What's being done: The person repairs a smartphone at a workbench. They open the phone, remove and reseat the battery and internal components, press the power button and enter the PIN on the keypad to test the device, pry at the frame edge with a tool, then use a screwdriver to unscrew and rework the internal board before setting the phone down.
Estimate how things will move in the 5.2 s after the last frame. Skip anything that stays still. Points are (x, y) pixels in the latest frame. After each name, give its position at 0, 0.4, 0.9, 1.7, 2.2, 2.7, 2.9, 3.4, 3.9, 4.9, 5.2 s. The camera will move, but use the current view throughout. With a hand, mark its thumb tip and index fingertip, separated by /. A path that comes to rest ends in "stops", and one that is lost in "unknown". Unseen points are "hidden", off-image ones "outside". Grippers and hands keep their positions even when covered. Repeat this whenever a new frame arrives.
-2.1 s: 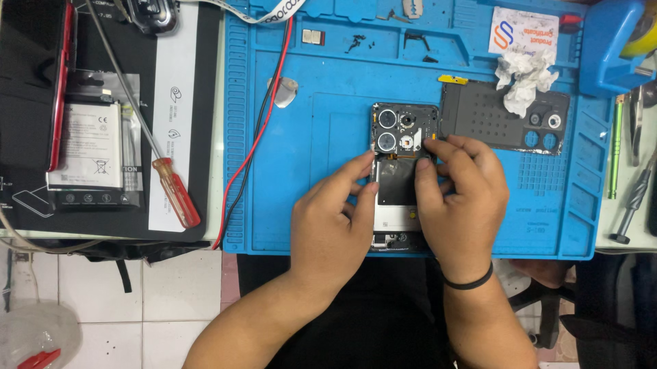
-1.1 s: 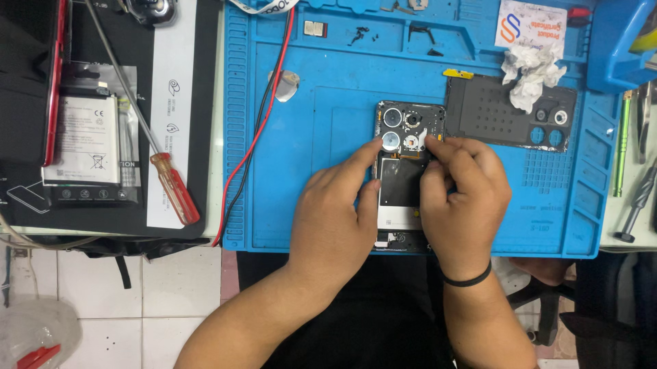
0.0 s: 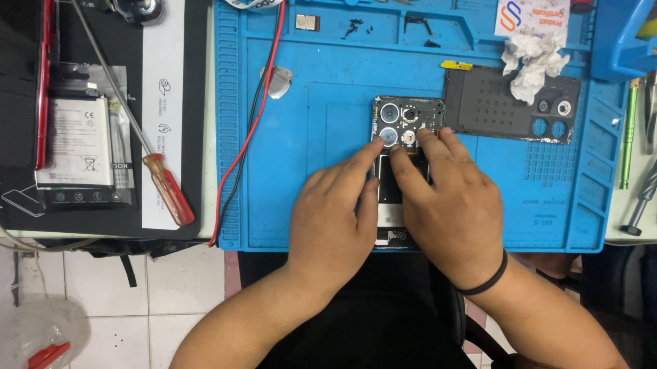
smartphone with back cover removed: (407, 172) (417, 192) (424, 198) (425, 209) (424, 216) (423, 223) (422, 223) (419, 211) (419, 206) (432, 226) (430, 234)
left hand: (375, 183)/(379, 142) (392, 194)/(392, 154) (400, 205)/(393, 167) (396, 221)/(397, 185) (396, 226)/(396, 194) (394, 231)/(393, 198) (392, 229)/(390, 193) (391, 176)/(381, 136) (388, 171)/(383, 123) (398, 246)/(392, 191) (393, 251)/(386, 204)
right hand: (412, 174)/(396, 149) (445, 180)/(448, 144) (456, 185)/(459, 158) (455, 193)/(455, 175) (455, 208)/(445, 186) (446, 218)/(421, 201) (443, 221)/(416, 200) (430, 208)/(413, 190) (416, 204)/(409, 184) (463, 223)/(471, 199) (463, 229)/(468, 209)

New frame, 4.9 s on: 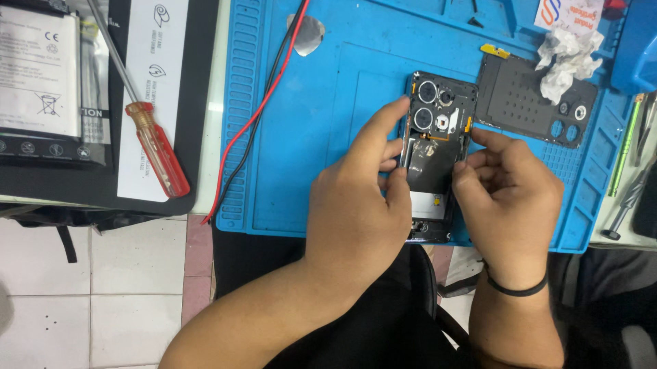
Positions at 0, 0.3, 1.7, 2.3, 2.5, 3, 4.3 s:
smartphone with back cover removed: (433, 158) (430, 166) (447, 182) (446, 180) (448, 189) (474, 180) (480, 203)
left hand: (399, 171)/(403, 102) (392, 175)/(396, 113) (412, 189)/(418, 145) (404, 215)/(429, 167) (410, 219)/(409, 167) (428, 170)/(444, 193) (420, 187)/(446, 207)
right hand: (460, 164)/(472, 137) (458, 171)/(467, 150) (478, 190)/(488, 169) (462, 223)/(486, 177) (458, 221)/(459, 192) (480, 231)/(486, 190) (572, 249)/(486, 245)

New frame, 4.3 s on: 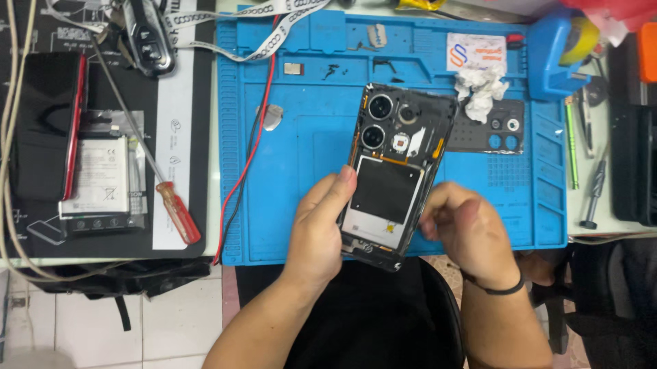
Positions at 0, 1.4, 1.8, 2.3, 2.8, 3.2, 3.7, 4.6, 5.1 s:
smartphone with back cover removed: (395, 176) (410, 158) (419, 174) (395, 175) (393, 178) (383, 168) (381, 178) (376, 180) (372, 182)
left hand: (344, 171)/(373, 185) (366, 181)/(394, 181) (404, 164)/(407, 163) (378, 145)/(389, 134) (379, 144)/(387, 134) (368, 139)/(376, 127) (362, 139)/(380, 126) (363, 152)/(371, 131) (357, 151)/(367, 136)
right hand: (477, 199)/(426, 216) (427, 177)/(409, 148) (437, 168)/(380, 206) (458, 166)/(456, 166) (417, 168)/(461, 179) (403, 188)/(444, 208) (411, 220)/(427, 212) (417, 227)/(430, 187) (415, 226)/(426, 184)

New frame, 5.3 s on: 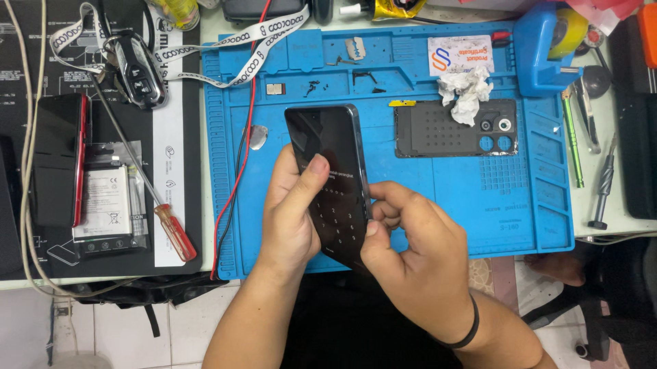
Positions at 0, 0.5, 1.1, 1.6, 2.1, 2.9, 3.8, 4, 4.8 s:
smartphone with back cover removed: (331, 187) (331, 177) (327, 172) (333, 174) (336, 179) (326, 173) (358, 178) (358, 176) (372, 179)
left hand: (317, 158)/(327, 140) (359, 200)/(295, 123) (358, 183)/(264, 121) (368, 208)/(278, 121) (362, 215)/(286, 121) (349, 200)/(267, 130) (380, 230)/(320, 127) (377, 228)/(323, 125) (379, 231)/(353, 127)
right hand: (374, 222)/(378, 185) (355, 223)/(353, 186) (384, 247)/(372, 203) (384, 243)/(382, 212) (379, 247)/(378, 213) (381, 247)/(373, 208) (396, 187)/(393, 143) (397, 187)/(395, 134) (422, 159)/(413, 129)

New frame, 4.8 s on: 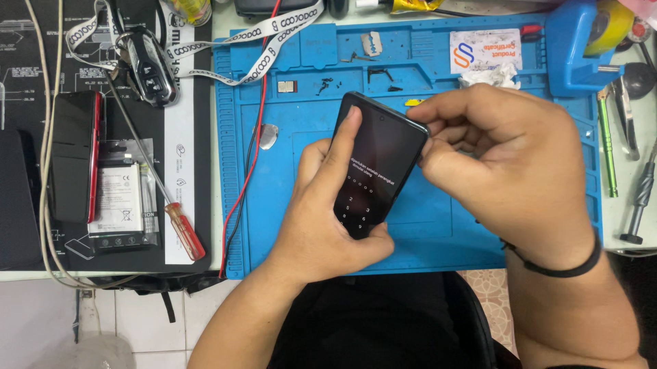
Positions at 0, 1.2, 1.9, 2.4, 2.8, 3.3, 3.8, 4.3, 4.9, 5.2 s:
smartphone with back cover removed: (372, 169) (368, 169) (337, 182) (330, 196) (310, 196) (332, 189) (327, 177) (312, 184) (295, 185) (280, 173)
curved metal tweezers: (626, 120) (626, 120) (626, 120) (626, 120) (626, 120) (558, 137) (466, 160) (322, 197) (339, 181) (337, 242)
left hand: (379, 227)/(351, 109) (367, 231)/(353, 115) (298, 189)/(350, 179) (306, 202)/(357, 158) (305, 200)/(326, 139) (265, 155)/(345, 134) (234, 141)/(338, 112) (204, 153)/(324, 127) (189, 160)/(305, 131) (232, 149)/(300, 119)
right hand: (429, 147)/(419, 113) (425, 131)/(402, 131) (350, 193)/(349, 156) (384, 216)/(390, 184) (600, 187)/(608, 171) unknown

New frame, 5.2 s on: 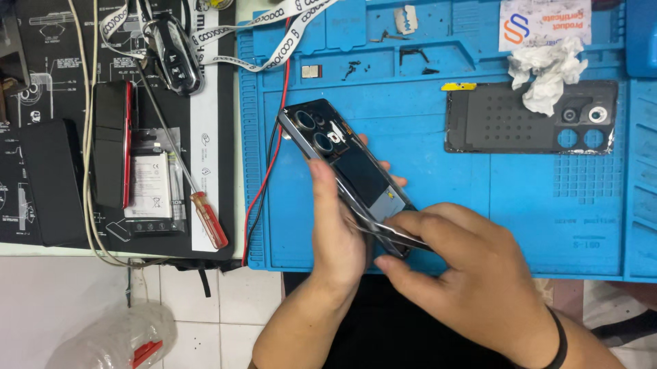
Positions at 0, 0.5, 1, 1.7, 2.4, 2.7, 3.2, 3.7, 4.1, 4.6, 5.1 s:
smartphone with back cover removed: (347, 179) (369, 164) (374, 164) (377, 160) (380, 169) (388, 170) (386, 165) (386, 168) (388, 167) (391, 167) (384, 169)
curved metal tweezers: (388, 232) (434, 230) (441, 224) (448, 229) (445, 229) (448, 219) (443, 217) (443, 222) (441, 220) (445, 227) (468, 236)
left hand: (318, 165)/(360, 135) (390, 207)/(320, 115) (400, 207)/(321, 114) (403, 202)/(320, 112) (410, 213)/(321, 113) (423, 218)/(330, 117) (429, 219)/(332, 120) (434, 219)/(333, 120) (435, 221)/(334, 121) (436, 229)/(335, 124) (421, 218)/(327, 120)
right hand: (385, 268)/(397, 225) (424, 250)/(429, 221) (424, 243)/(432, 218) (451, 246)/(446, 207) (445, 239)/(446, 214) (457, 230)/(453, 196) (449, 229)/(452, 199) (449, 232)/(453, 205) (446, 227)/(459, 204) (444, 239)/(455, 214) (469, 250)/(474, 231)

